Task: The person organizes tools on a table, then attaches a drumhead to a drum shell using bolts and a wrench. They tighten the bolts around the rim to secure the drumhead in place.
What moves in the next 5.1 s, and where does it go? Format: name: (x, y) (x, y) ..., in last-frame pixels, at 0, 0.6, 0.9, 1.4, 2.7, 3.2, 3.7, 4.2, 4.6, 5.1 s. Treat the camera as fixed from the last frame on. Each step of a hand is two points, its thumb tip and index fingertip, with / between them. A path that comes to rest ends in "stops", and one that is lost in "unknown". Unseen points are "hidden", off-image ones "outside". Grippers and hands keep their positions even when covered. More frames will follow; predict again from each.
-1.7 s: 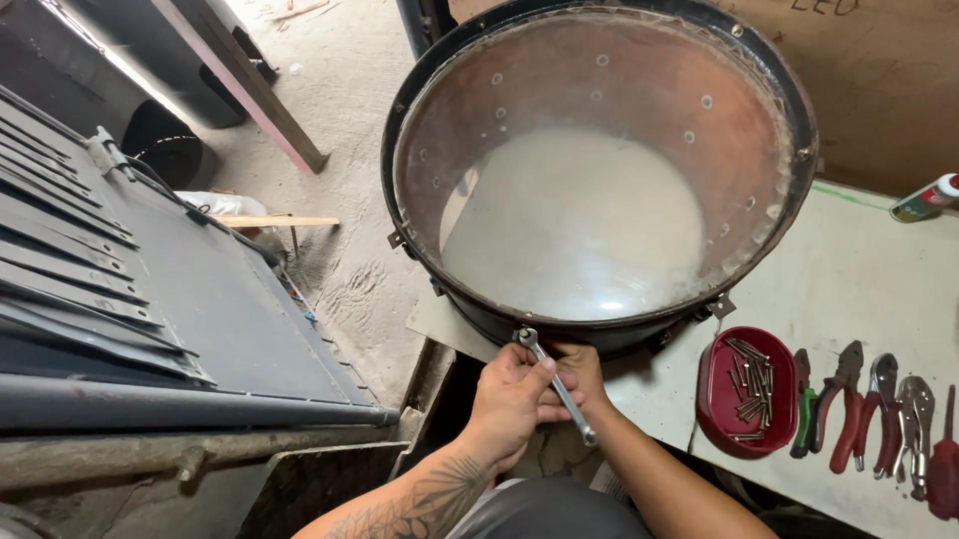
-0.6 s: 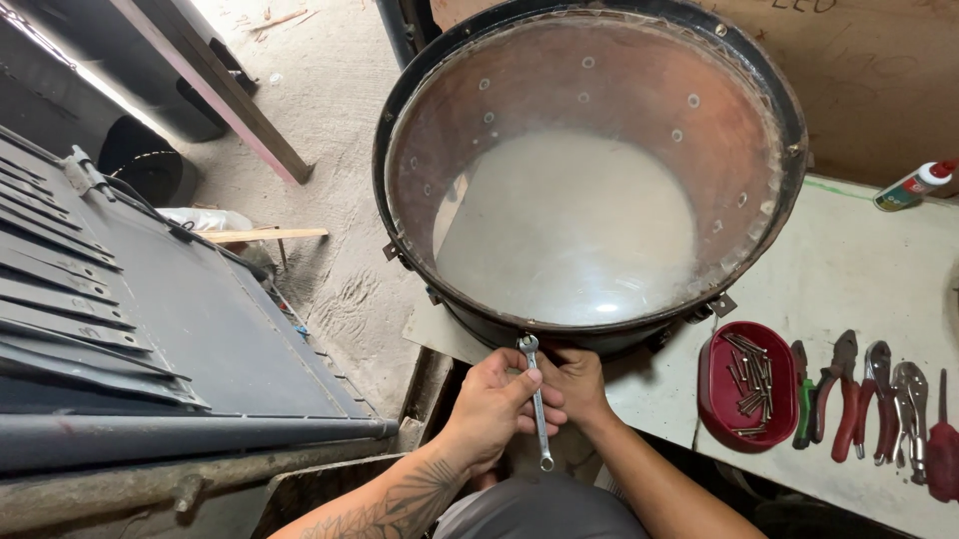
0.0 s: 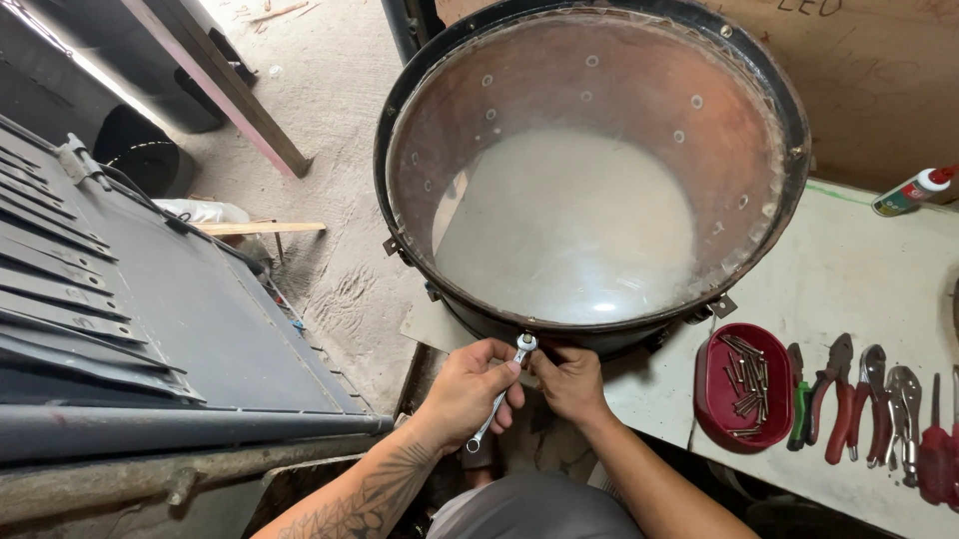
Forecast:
silver combination wrench: (499, 394) (508, 353) (505, 345) (443, 328) (551, 407) (557, 404) (516, 344) (572, 403) (580, 400) (522, 349)
metal tension bolt: (527, 340) (530, 341) (534, 342) (539, 331) (557, 344) (552, 343) stops
left hand: (518, 363)/(521, 366) (504, 357)/(510, 354) (496, 341)/(504, 335) (460, 335)/(428, 345) (557, 370)/(545, 381) (558, 363)/(551, 378) (509, 356)/(508, 352) (563, 364)/(555, 379) (561, 359)/(557, 374) (518, 356)/(512, 361)
right hand: (533, 348)/(532, 365) (532, 351)/(530, 367) (536, 349)/(542, 373) (523, 335)/(533, 331) (551, 362)/(557, 356) (548, 362)/(554, 360) (544, 353)/(553, 372) (547, 365)/(548, 358) (558, 372)/(558, 371) (544, 351)/(548, 359)

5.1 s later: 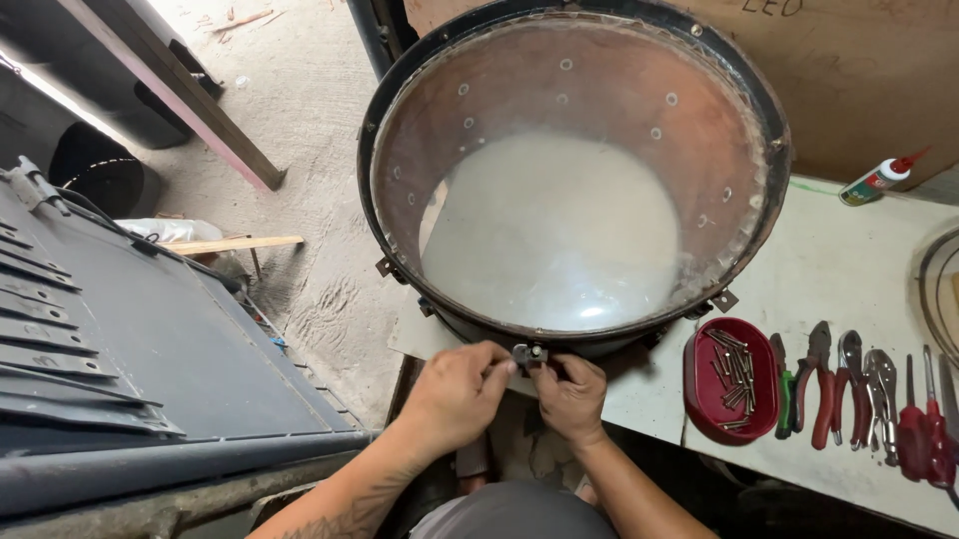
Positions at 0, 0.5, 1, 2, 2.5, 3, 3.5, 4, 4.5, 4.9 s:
silver combination wrench: (514, 358) (566, 404) (534, 417) (471, 379) (495, 419) (556, 408) (511, 355) (526, 412) (513, 358) (495, 362)
left hand: (511, 365)/(504, 371) (552, 364)/(547, 381) (541, 370)/(536, 385) (471, 392)/(468, 386) (507, 386)/(500, 385) (549, 368)/(545, 382) (509, 354)/(497, 363) (530, 370)/(533, 378) (512, 357)/(514, 364) (498, 371)/(497, 361)
right hand: (535, 357)/(540, 365) (549, 372)/(548, 372) (539, 371)/(547, 364) (534, 349)/(540, 382) (531, 356)/(533, 364) (537, 375)/(537, 361) (535, 358)/(541, 370) stops

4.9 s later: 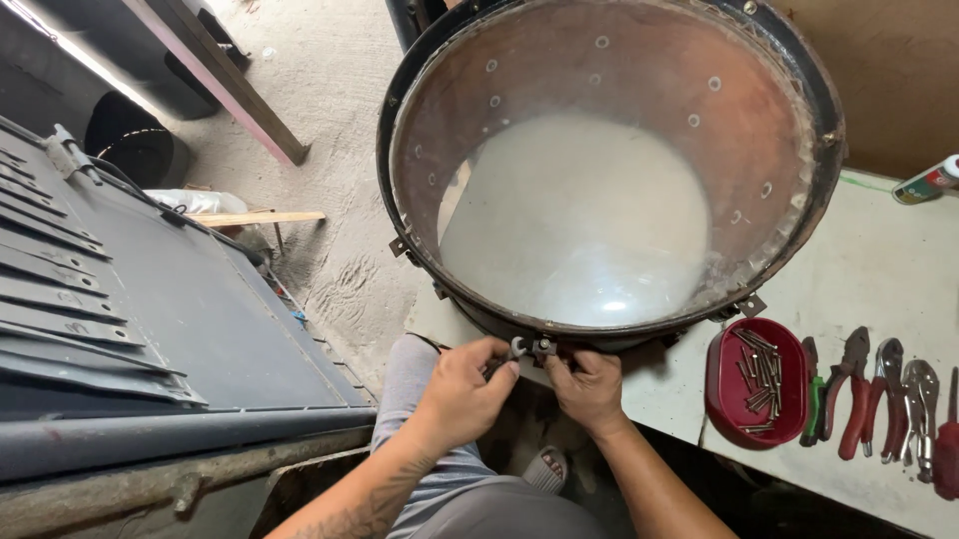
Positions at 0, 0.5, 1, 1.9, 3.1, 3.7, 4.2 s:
silver combination wrench: (511, 352) (528, 351) (619, 403) (529, 355) (602, 388) (501, 318) (511, 362)
left hand: (514, 362)/(513, 351) (522, 353)/(528, 354) (599, 368)/(609, 383) (526, 359)/(534, 364) (584, 358)/(581, 369) (500, 328)/(506, 307) (504, 369)/(512, 362)
right hand: (555, 354)/(556, 358) (552, 349)/(550, 351) (558, 351)/(561, 364) (545, 347)/(550, 365) (561, 360)/(562, 377) stops

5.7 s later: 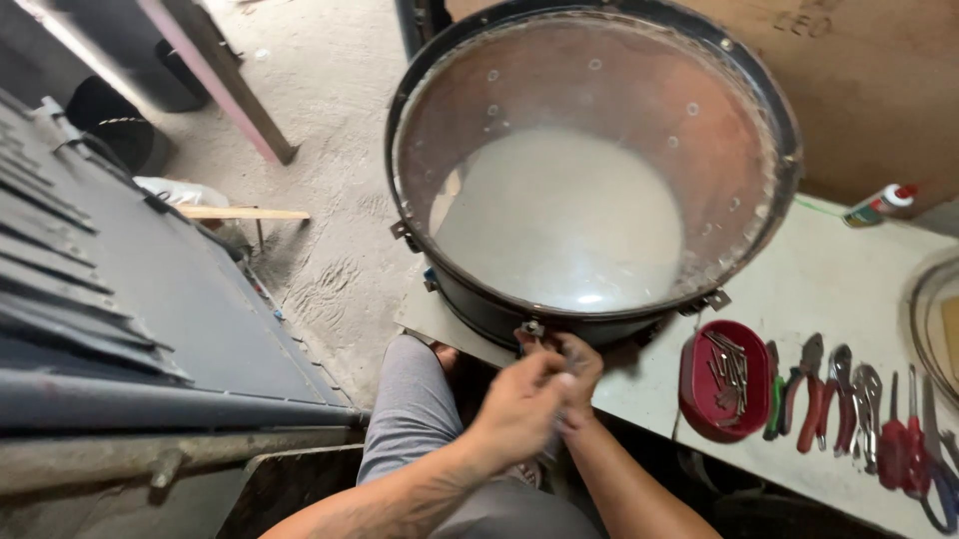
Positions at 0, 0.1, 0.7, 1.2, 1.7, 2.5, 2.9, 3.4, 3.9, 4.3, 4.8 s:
silver combination wrench: (557, 392) (536, 379) (519, 336) (514, 335) (516, 332) (498, 353) (511, 339) (523, 336) stops
left hand: (569, 377)/(574, 378) (534, 365)/(538, 355) (511, 340)/(517, 329) (509, 335)/(516, 326) (512, 329)/(517, 322) (502, 362)/(498, 363) (520, 346)/(513, 343) (545, 328)/(523, 329) stops
right hand: (532, 349)/(539, 344) (535, 344)/(539, 342) (538, 334)/(546, 333) (540, 335)/(546, 333) (538, 331)/(544, 332) (533, 329)/(541, 351) (535, 334)/(540, 337) (538, 339)/(545, 342) (547, 335)/(547, 336) stops

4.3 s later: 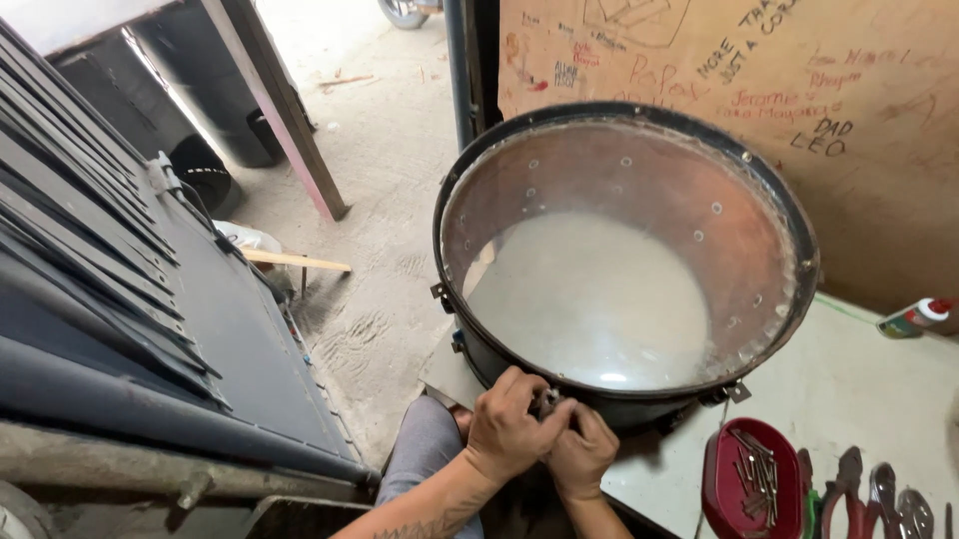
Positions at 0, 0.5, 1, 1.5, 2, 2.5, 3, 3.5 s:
silver combination wrench: (539, 403) (544, 403) (542, 403) (544, 399) (530, 406) (516, 400) (593, 473) (582, 507)
metal tension bolt: (553, 394) (555, 394) (555, 394) (552, 394) (547, 393) (540, 393) (613, 462) (764, 504)
left hand: (565, 397)/(543, 393) (562, 393)/(545, 392) (565, 394)/(549, 386) (567, 390)/(541, 402) (556, 395)/(543, 392) (541, 394)/(532, 397) (623, 452)/(615, 451) (583, 519)/(589, 494)
right hand: (565, 405)/(566, 404) (564, 398)/(567, 399) (561, 404)/(567, 401) (558, 401)/(560, 403) (561, 399)/(556, 401) (566, 388)/(559, 401) (609, 470)/(613, 455) (747, 511)/(752, 509)

